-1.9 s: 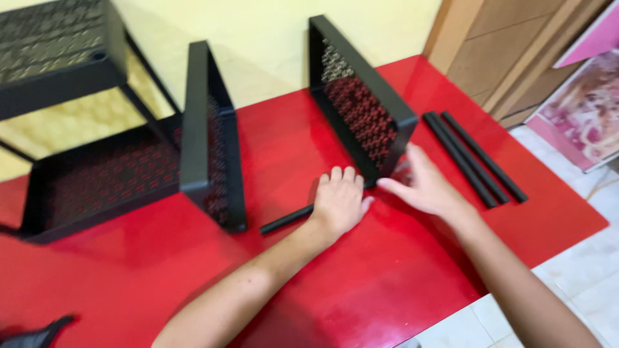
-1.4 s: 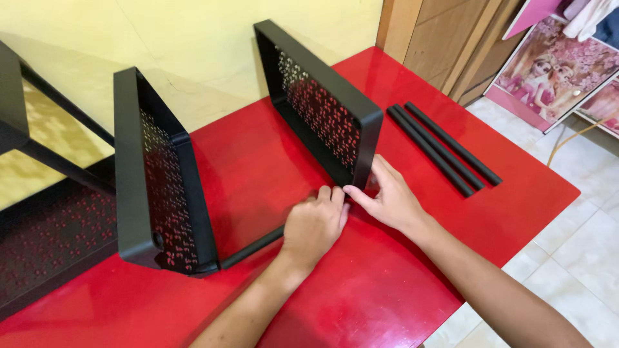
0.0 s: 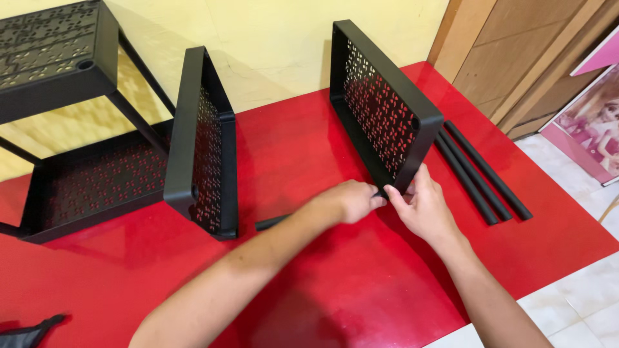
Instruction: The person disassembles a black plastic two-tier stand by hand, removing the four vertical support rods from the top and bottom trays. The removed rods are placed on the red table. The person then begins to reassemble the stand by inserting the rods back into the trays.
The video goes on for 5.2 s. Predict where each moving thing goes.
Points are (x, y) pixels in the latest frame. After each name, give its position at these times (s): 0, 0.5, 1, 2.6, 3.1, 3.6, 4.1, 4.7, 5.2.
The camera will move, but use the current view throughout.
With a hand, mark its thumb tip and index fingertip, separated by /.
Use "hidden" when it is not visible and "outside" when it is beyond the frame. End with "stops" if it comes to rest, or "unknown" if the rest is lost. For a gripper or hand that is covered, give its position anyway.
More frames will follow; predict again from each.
black perforated tray: (381, 108) (379, 111) (383, 109) (384, 108) (384, 110) (378, 111) (352, 135) (324, 151) (311, 150)
black plastic rod: (317, 209) (316, 214) (319, 217) (320, 222) (321, 222) (301, 238) (236, 263) (228, 260) (344, 198)
left hand: (385, 201)/(375, 200) (387, 201)/(371, 203) (382, 208)/(368, 204) (387, 186)/(368, 189) (389, 207)/(372, 213) (372, 223)/(354, 229) (309, 231)/(298, 215) (279, 233)/(281, 204) (366, 150)/(361, 138)
right hand: (388, 187)/(402, 170) (390, 189)/(404, 169) (391, 188)/(404, 165) (394, 190)/(405, 163) (395, 191)/(406, 166) (397, 193)/(408, 170) (401, 206)/(403, 170) (369, 209)/(358, 183) (371, 211)/(358, 192)

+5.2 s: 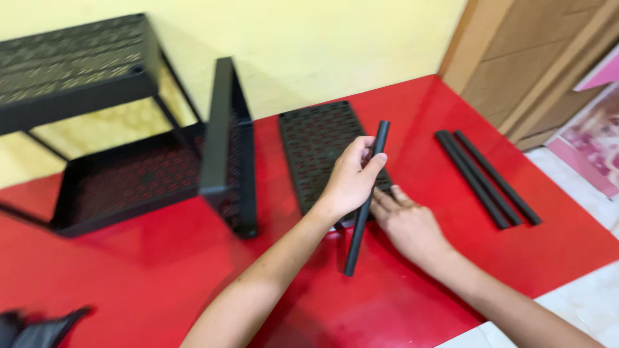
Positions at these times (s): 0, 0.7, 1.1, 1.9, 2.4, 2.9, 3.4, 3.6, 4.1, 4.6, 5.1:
black perforated tray: (327, 157) (336, 164) (336, 164) (339, 172) (346, 177) (370, 127) (380, 111) (385, 110) (386, 124) stops
black perforated tray: (228, 150) (228, 150) (228, 150) (228, 150) (228, 150) (228, 150) (228, 150) (228, 150) (228, 150) (228, 150) (256, 143)
black plastic rod: (367, 198) (487, 184) (477, 190) (465, 198) stops
left hand: (383, 156)/(378, 145) (470, 148)/(446, 122) (459, 173)/(447, 141) (408, 232)/(382, 186) (362, 263)/(351, 222) (348, 173)/(344, 157) (355, 155)/(351, 140) (356, 154)/(352, 139) (365, 193)/(361, 165) (230, 235)/(177, 217) (243, 229)/(237, 193)
right hand: (386, 216)/(373, 197) (495, 226)/(506, 211) (490, 216)/(501, 208) (421, 178)/(422, 167) (398, 173)/(389, 159) (396, 160)/(403, 134) (392, 158)/(401, 126) (389, 161)/(401, 131) (378, 166)/(384, 135) (250, 162)/(247, 135) (275, 113)/(293, 95)

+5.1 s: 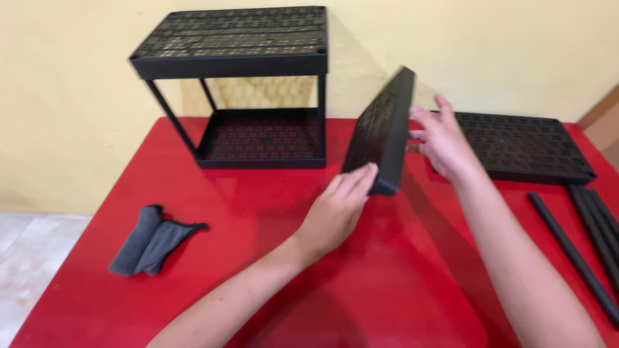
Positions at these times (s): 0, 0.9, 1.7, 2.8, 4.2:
black perforated tray: (381, 133) (542, 128) (523, 133) stops
left hand: (362, 203)/(374, 170) (443, 188)/(459, 176) (469, 164)/(481, 144) (462, 165)/(476, 146) (453, 165)/(462, 139)
right hand: (416, 111)/(433, 100) outside (607, 154)/(614, 163) (591, 161)/(597, 170) (592, 163)/(592, 166)

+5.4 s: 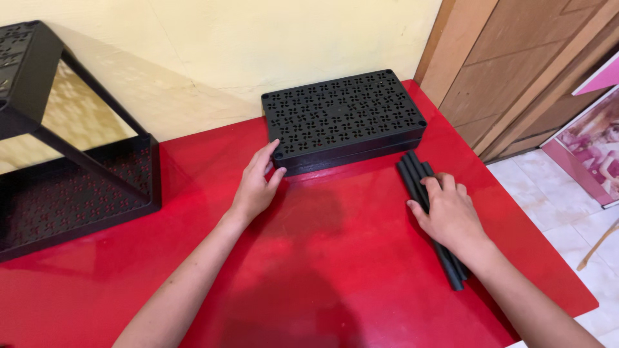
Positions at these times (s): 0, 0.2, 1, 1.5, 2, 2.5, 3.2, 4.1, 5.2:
black perforated tray: (341, 114) (341, 114) (342, 116) (343, 117) (340, 119) (321, 121) stops
black two-tier plastic stand: (60, 145) (60, 145) (60, 145) (60, 145) (60, 145) (60, 145) (60, 145) outside (143, 227)
black plastic rod: hidden hidden hidden hidden hidden outside outside outside (155, 250)
left hand: (283, 169)/(276, 139) (283, 168)/(275, 137) (283, 170)/(279, 143) (284, 172)/(280, 145) (283, 181)/(276, 151) (253, 208)/(238, 170) outside outside (167, 333)/(191, 306)
right hand: (411, 202)/(427, 177) (406, 197)/(426, 172) (416, 143)/(415, 121) (419, 146)/(417, 122) (421, 147)/(419, 117) (371, 164)/(369, 128) (127, 199)/(111, 156) (180, 165)/(170, 133) (281, 278)/(281, 232)

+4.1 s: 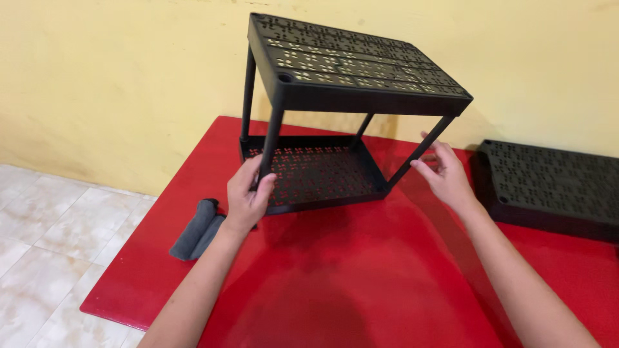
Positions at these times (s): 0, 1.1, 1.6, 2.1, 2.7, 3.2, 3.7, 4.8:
black two-tier plastic stand: (339, 121) (422, 189) (424, 179) (430, 171) stops
black plastic rod: (269, 155) (445, 224) (445, 224) (445, 224) (462, 226) (458, 210) (457, 214) (462, 215)
left hand: (272, 174)/(268, 158) (386, 287)/(417, 279) (394, 284)/(416, 271) (375, 228)/(384, 185) (375, 225)/(373, 191) (375, 220)/(373, 188) (373, 222)/(373, 190) (379, 223)/(376, 191)
right hand: (418, 165)/(426, 138) (486, 301)/(501, 263) (479, 279)/(486, 255) (446, 253)/(444, 206) (382, 226)/(394, 218) (383, 219)/(390, 217) (384, 225)/(404, 214) (389, 225)/(411, 215)

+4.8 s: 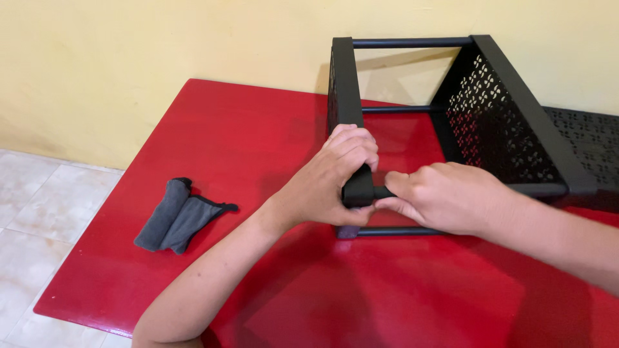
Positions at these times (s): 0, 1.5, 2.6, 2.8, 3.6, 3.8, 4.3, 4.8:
black two-tier plastic stand: (430, 137) (445, 143) (430, 140) (433, 140) (431, 139) (429, 141) stops
black plastic rod: (466, 191) (465, 193) (420, 176) (422, 178) (420, 180) (413, 173) (415, 176) (410, 170)
left hand: (373, 206)/(369, 170) (380, 227)/(388, 168) (536, 198)/(500, 195) (525, 194)/(504, 187) (539, 203)/(503, 190) (535, 196)/(489, 195) (525, 203)/(491, 190) (526, 192)/(477, 194)
right hand: (384, 207)/(408, 194) (453, 208)/(454, 179) (512, 205)/(563, 171) (513, 207)/(563, 171) (514, 208)/(565, 173) (513, 207)/(564, 172) (508, 207)/(561, 172) (507, 208)/(558, 173)

